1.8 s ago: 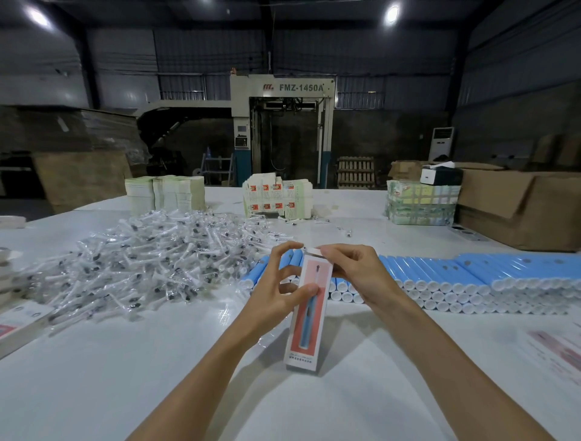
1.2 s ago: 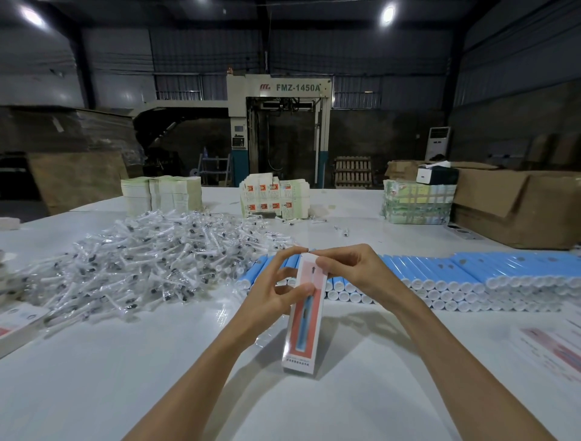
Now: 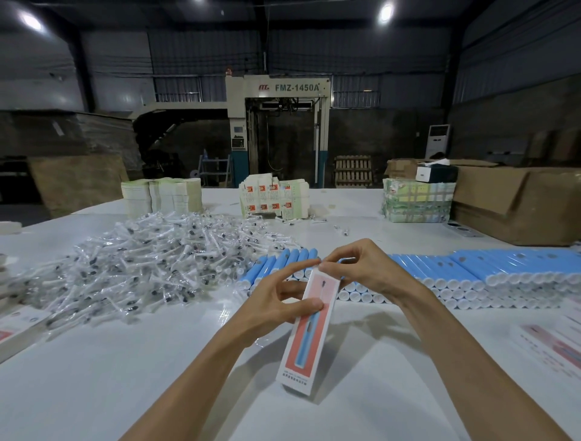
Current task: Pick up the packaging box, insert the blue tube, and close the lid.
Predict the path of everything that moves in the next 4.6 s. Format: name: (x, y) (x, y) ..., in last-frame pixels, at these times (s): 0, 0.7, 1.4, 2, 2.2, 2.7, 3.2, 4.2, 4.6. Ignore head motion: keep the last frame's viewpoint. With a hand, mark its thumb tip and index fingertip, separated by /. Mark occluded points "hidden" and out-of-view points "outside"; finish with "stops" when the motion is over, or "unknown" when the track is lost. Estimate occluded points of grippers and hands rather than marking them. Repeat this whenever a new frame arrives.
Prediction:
pink and white toothbrush box: (309, 331) (308, 317) (406, 303) (576, 344) hidden hidden hidden hidden hidden
pink and white toothbrush box: (18, 331) (18, 331) (18, 331) (18, 331) (18, 331) (18, 331) outside (209, 283) (277, 290)
left hand: (321, 297)/(318, 258) (314, 281)/(302, 256) (329, 300)/(318, 281) (323, 303)/(329, 293) (325, 304)/(332, 296) (208, 289)/(214, 278) (0, 341)/outside (219, 250)/(215, 257) (279, 272)/(285, 271)
right hand: (320, 263)/(318, 268) (315, 268)/(307, 260) (408, 322)/(410, 288) outside (552, 347)/(564, 326) (299, 316)/(291, 315) (302, 322)/(293, 313) (310, 312)/(302, 313) (327, 267)/(322, 265)

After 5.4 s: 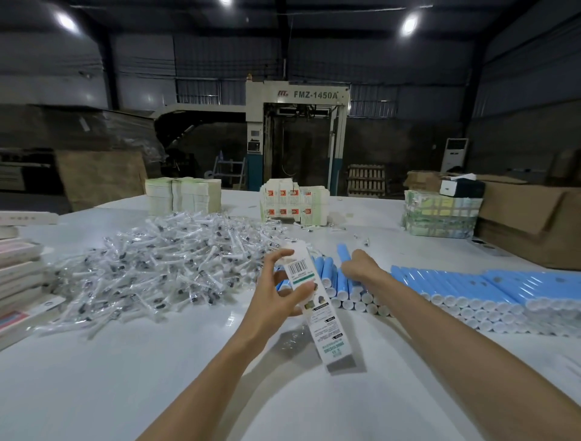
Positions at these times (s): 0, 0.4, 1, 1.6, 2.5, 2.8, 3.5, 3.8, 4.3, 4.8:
pink and white toothbrush box: (319, 309) (328, 321) (340, 334) (335, 329) (178, 280) (198, 285) (354, 311) (362, 315) (355, 315) (344, 311)
blue tube: (345, 256) (380, 218) (362, 240) (330, 244) hidden hidden hidden hidden hidden hidden
wrapped white brush head: hidden hidden hidden hidden hidden (241, 269) (385, 236) (372, 229) hidden hidden
left hand: (313, 283)/(292, 251) (327, 291)/(306, 261) (344, 306)/(322, 267) (341, 305)/(315, 257) (183, 255)/(159, 231) (205, 259)/(178, 226) (351, 281)/(328, 254) (359, 284)/(333, 258) (353, 285)/(322, 248) (339, 279)/(323, 245)
right hand: (348, 267)/(351, 265) (366, 215)/(368, 216) (348, 246)/(353, 245) (322, 254)/(324, 233) (208, 288)/(212, 283) (238, 269)/(238, 267) (395, 234)/(411, 222) (382, 216)/(385, 208) (334, 249)/(343, 249) (348, 261)/(353, 244)

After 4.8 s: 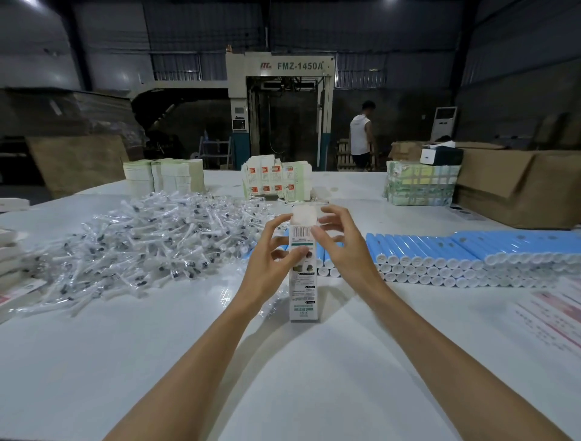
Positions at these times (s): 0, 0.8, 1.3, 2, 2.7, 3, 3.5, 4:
pink and white toothbrush box: (303, 271) (307, 280) (313, 291) (303, 294) (308, 297) (310, 298) (306, 299) (297, 294)
left hand: (306, 244)/(291, 214) (303, 242)/(299, 227) (313, 253)/(309, 238) (308, 251)/(305, 235) (312, 256)/(295, 233) (314, 259)/(301, 230) (312, 255)/(303, 237) (306, 250)/(296, 234)
right hand: (314, 227)/(319, 211) (312, 239)/(310, 234) (335, 216)/(317, 226) (323, 237)/(312, 231) (318, 235)/(313, 235) (318, 238)/(312, 237) (321, 241)/(311, 242) (311, 246)/(303, 239)

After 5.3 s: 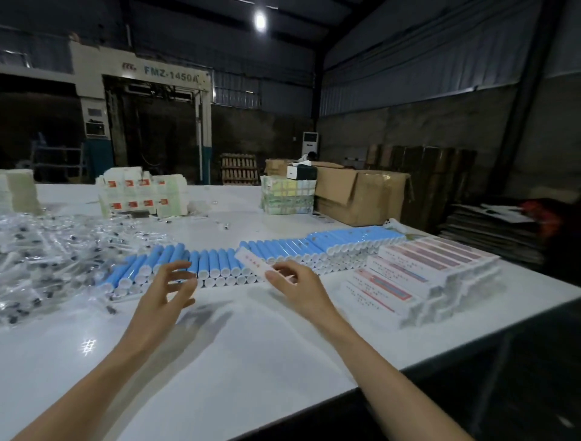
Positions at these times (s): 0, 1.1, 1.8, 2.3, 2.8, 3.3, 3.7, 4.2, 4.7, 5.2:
pink and white toothbrush box: hidden outside outside outside (89, 262) (84, 281) (88, 290) (103, 288) (131, 308) (131, 298)
blue tube: hidden hidden hidden hidden hidden hidden (172, 253) (195, 205) (165, 216) (166, 218)
left hand: (194, 279)/(191, 264) (171, 277)/(173, 268) outside outside (131, 260)/(109, 257) (119, 270)/(100, 263) (130, 278)/(83, 239) (139, 277)/(92, 245) (162, 297)/(124, 251) (162, 284)/(130, 237)
right hand: (268, 272)/(269, 271) (195, 285)/(189, 290) (181, 294)/(173, 298) (179, 294)/(168, 297) (186, 276)/(179, 277) (169, 251)/(173, 250) (169, 259)/(182, 254) (187, 206)/(186, 213) (151, 222)/(156, 218) (151, 209)/(156, 228)

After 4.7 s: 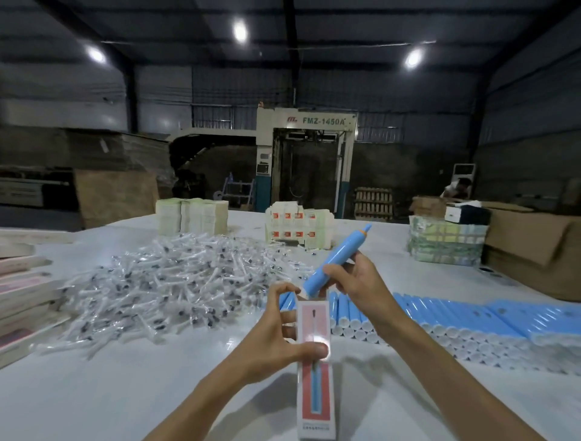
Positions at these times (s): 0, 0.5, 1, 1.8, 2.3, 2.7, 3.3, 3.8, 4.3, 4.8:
pink and white toothbrush box: (315, 367) (317, 358) (296, 352) (197, 298) (218, 302) (269, 323) (342, 348) (336, 348) (337, 347) (345, 357)
wrapped white brush head: hidden hidden hidden hidden (250, 294) (327, 266) (355, 266) hidden hidden hidden
left hand: (328, 350)/(297, 290) (329, 336)/(304, 277) (318, 325)/(291, 272) (218, 280)/(187, 244) (234, 287)/(199, 255) (281, 305)/(252, 270) (354, 329)/(323, 285) (351, 327)/(316, 282) (344, 321)/(320, 276) (348, 324)/(332, 287)
right hand: (323, 266)/(326, 262) (325, 253)/(325, 272) (301, 273)/(309, 287) (219, 298)/(217, 317) (243, 289)/(236, 295) (348, 249)/(342, 250) (366, 247)/(374, 246) (328, 277)/(332, 280) (337, 305)/(343, 286) (343, 304)/(343, 294)

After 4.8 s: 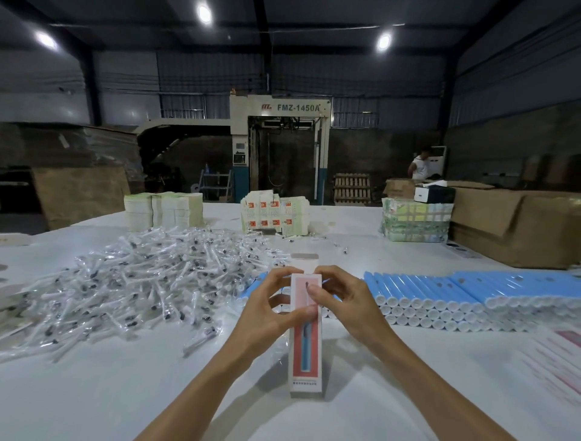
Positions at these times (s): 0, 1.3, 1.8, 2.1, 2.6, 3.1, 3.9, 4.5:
pink and white toothbrush box: (306, 332) (302, 342) (302, 346) (306, 349) (304, 319) (499, 304) hidden hidden
left hand: (314, 303)/(299, 269) (314, 307)/(301, 267) (311, 309)/(300, 278) (312, 310)/(303, 288) (297, 296)/(271, 283) (339, 331)/(335, 315) (329, 326)/(337, 318) (87, 318)/(95, 303)
right hand: (310, 284)/(310, 276) (318, 281)/(309, 281) (313, 287)/(306, 284) (313, 288)/(309, 290) (304, 310)/(322, 284) (507, 323)/(508, 292) (465, 314)/(459, 310) (291, 320)/(285, 327)

